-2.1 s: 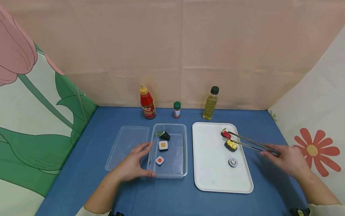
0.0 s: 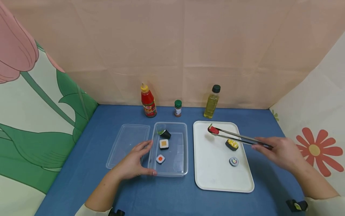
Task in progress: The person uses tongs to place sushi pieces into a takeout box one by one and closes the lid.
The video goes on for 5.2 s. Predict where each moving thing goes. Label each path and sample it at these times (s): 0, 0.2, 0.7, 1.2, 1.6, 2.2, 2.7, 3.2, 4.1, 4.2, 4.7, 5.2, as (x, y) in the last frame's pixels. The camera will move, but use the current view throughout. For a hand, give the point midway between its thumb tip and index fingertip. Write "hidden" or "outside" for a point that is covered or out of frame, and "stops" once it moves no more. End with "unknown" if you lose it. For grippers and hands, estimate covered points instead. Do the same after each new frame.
metal tongs: (241, 139) (238, 136) (226, 133) (215, 132) (207, 130) (200, 127) (196, 125) (190, 125) (187, 124) (187, 124) (192, 123) (198, 125)
red-topped sushi piece: (213, 130) (210, 129) (199, 129) (188, 129) (183, 129) (178, 129) (177, 131) (175, 133) (178, 134) stops
right hand: (252, 145) (249, 143) (237, 139) (226, 137) (218, 133) (210, 127) (205, 124) (197, 121) (193, 122) (193, 121) (198, 122) (205, 125)

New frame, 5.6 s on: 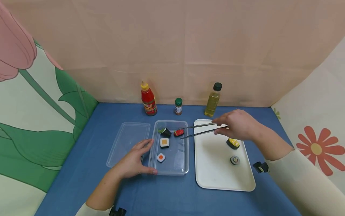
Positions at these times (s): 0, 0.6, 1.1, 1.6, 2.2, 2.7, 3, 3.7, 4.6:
metal tongs: (204, 129) (212, 132) (221, 136) (236, 143) (252, 148) (259, 153) (261, 154) (257, 153) (245, 147)
yellow corn sushi piece: (233, 143) (233, 143) (233, 143) (233, 143) (233, 143) (232, 142) (232, 142) (228, 143) (215, 139)
right hand: (211, 129) (221, 136) (228, 142) (245, 149) (261, 155) (269, 160) (272, 163) (268, 161) (255, 153)

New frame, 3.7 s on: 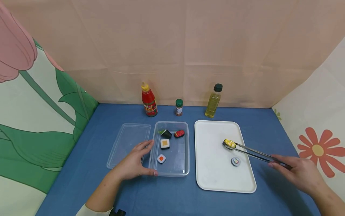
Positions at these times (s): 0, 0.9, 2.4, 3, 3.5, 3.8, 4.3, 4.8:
metal tongs: (258, 154) (245, 148) (221, 138) (208, 136) (201, 135) (198, 134) (193, 133) (190, 132)
yellow corn sushi piece: (229, 145) (216, 141) (192, 136) (181, 136) (177, 139) stops
right hand: (269, 162) (256, 155) (232, 142) (218, 138) (210, 136) (207, 134) (199, 131) (195, 129)

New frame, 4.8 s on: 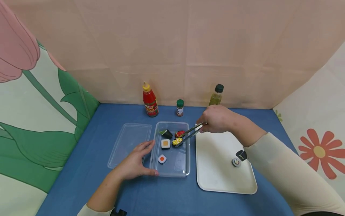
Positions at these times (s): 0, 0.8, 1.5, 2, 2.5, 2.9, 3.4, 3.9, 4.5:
metal tongs: (191, 132) (195, 132) (204, 136) (210, 141) (218, 144) (230, 147) (241, 152) (255, 159) (267, 168)
right hand: (196, 129) (203, 132) (213, 137) (219, 143) (229, 147) (240, 152) (252, 157) (264, 164) (277, 174)

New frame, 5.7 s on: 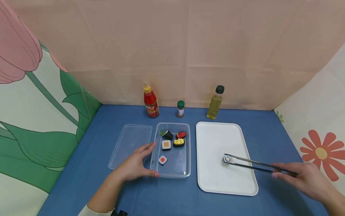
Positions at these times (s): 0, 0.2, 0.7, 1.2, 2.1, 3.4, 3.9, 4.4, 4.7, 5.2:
metal tongs: (260, 166) (255, 164) (243, 158) (234, 151) (210, 148) (188, 148) (191, 146) (199, 146) (204, 145) (213, 144)
round white sushi roll: (227, 159) (223, 158) (212, 155) (203, 150) (183, 153) (174, 159) stops
right hand: (270, 171) (265, 168) (253, 162) (244, 154) (219, 148) (195, 144) (197, 144) (206, 145) (212, 145) (222, 146)

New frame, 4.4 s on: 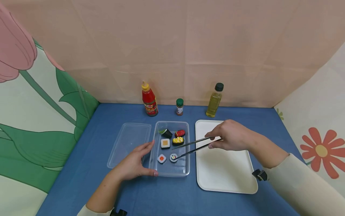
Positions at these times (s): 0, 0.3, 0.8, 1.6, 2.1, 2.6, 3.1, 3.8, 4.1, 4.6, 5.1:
metal tongs: (198, 145) (204, 144) (213, 143) (236, 143) (260, 147) (272, 151) (274, 152) (268, 151) stops
right hand: (205, 144) (212, 144) (222, 145) (247, 150) (268, 156) (282, 159) (282, 163) (276, 170) (274, 171) (270, 158) (253, 154)

